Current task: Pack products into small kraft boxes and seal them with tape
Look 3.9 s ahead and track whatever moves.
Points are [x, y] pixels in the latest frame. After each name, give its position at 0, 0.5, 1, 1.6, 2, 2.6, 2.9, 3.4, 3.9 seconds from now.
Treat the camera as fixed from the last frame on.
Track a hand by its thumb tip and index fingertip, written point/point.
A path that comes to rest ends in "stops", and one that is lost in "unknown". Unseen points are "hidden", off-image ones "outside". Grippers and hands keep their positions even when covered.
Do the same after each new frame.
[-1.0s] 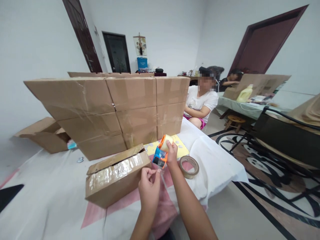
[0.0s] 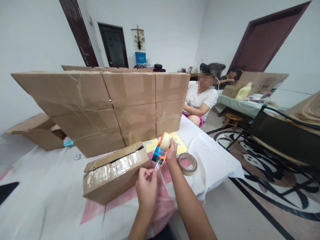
left hand: [157, 169]/[150, 177] [153, 172]/[145, 183] [152, 172]/[144, 182] [149, 174]/[141, 183] [149, 174]/[141, 183] stops

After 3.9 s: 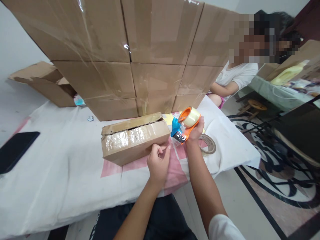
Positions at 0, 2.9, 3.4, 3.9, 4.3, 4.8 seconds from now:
orange and blue tape dispenser: [185, 125] [173, 135] [173, 130] [172, 126] stops
strip of clear tape: hidden hidden [174, 149] [171, 151] [164, 154] [156, 158]
left hand: [168, 147]/[161, 155] [171, 149]/[165, 157] [167, 150]/[161, 157] [167, 149]/[160, 156] [164, 160]/[151, 170] [140, 164]/[131, 172]
right hand: [203, 116]/[193, 115] [173, 118]/[172, 124] unknown

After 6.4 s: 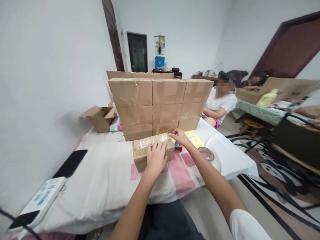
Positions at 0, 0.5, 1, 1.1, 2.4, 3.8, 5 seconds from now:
small kraft box: [151, 151] [153, 150] [153, 149] [153, 149] [154, 148] [156, 147] [157, 146]
strip of clear tape: [166, 138] hidden hidden hidden [172, 146] [170, 147] [169, 148]
right hand: [171, 135]/[174, 134] [203, 141]/[201, 140] [197, 138]/[197, 139] [197, 137]/[197, 138] [179, 147]/[174, 145] [175, 150]/[170, 148] [174, 154]/[168, 149]

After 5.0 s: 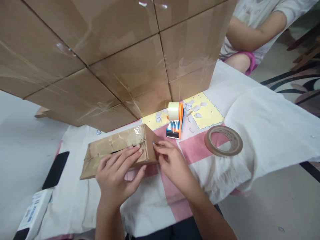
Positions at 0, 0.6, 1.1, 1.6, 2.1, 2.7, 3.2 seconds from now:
small kraft box: [120, 151] [111, 161] [107, 168] [106, 167] hidden [245, 55] [238, 59]
left hand: [140, 163]/[142, 151] [131, 180]/[123, 170] [135, 176]/[114, 183] [139, 174]/[111, 186] unknown
right hand: [160, 153]/[148, 147] [148, 166]/[148, 138] [143, 172]/[138, 156] [143, 174]/[144, 163] outside [256, 96]/[257, 90] [268, 91]/[261, 98]

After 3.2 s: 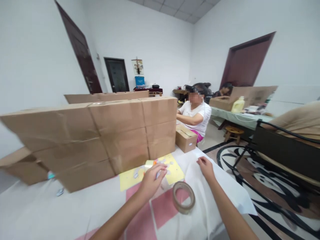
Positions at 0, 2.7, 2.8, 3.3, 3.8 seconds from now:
small kraft box: [26, 167] outside outside outside outside
teal and pink wipes pack: [51, 175] outside outside hidden outside
left hand: [166, 171]/[169, 173] outside outside outside outside
right hand: [199, 158]/[199, 162] outside outside unknown

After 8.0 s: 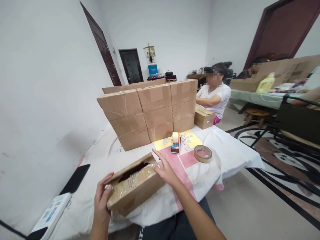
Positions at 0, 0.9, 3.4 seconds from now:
small kraft box: [134, 185] [137, 175] [136, 166]
left hand: [110, 184]/[112, 175] [140, 183]/[136, 168] [176, 161]/[176, 161]
right hand: [153, 167]/[153, 151] [173, 138]/[173, 137] [178, 139]/[176, 140]

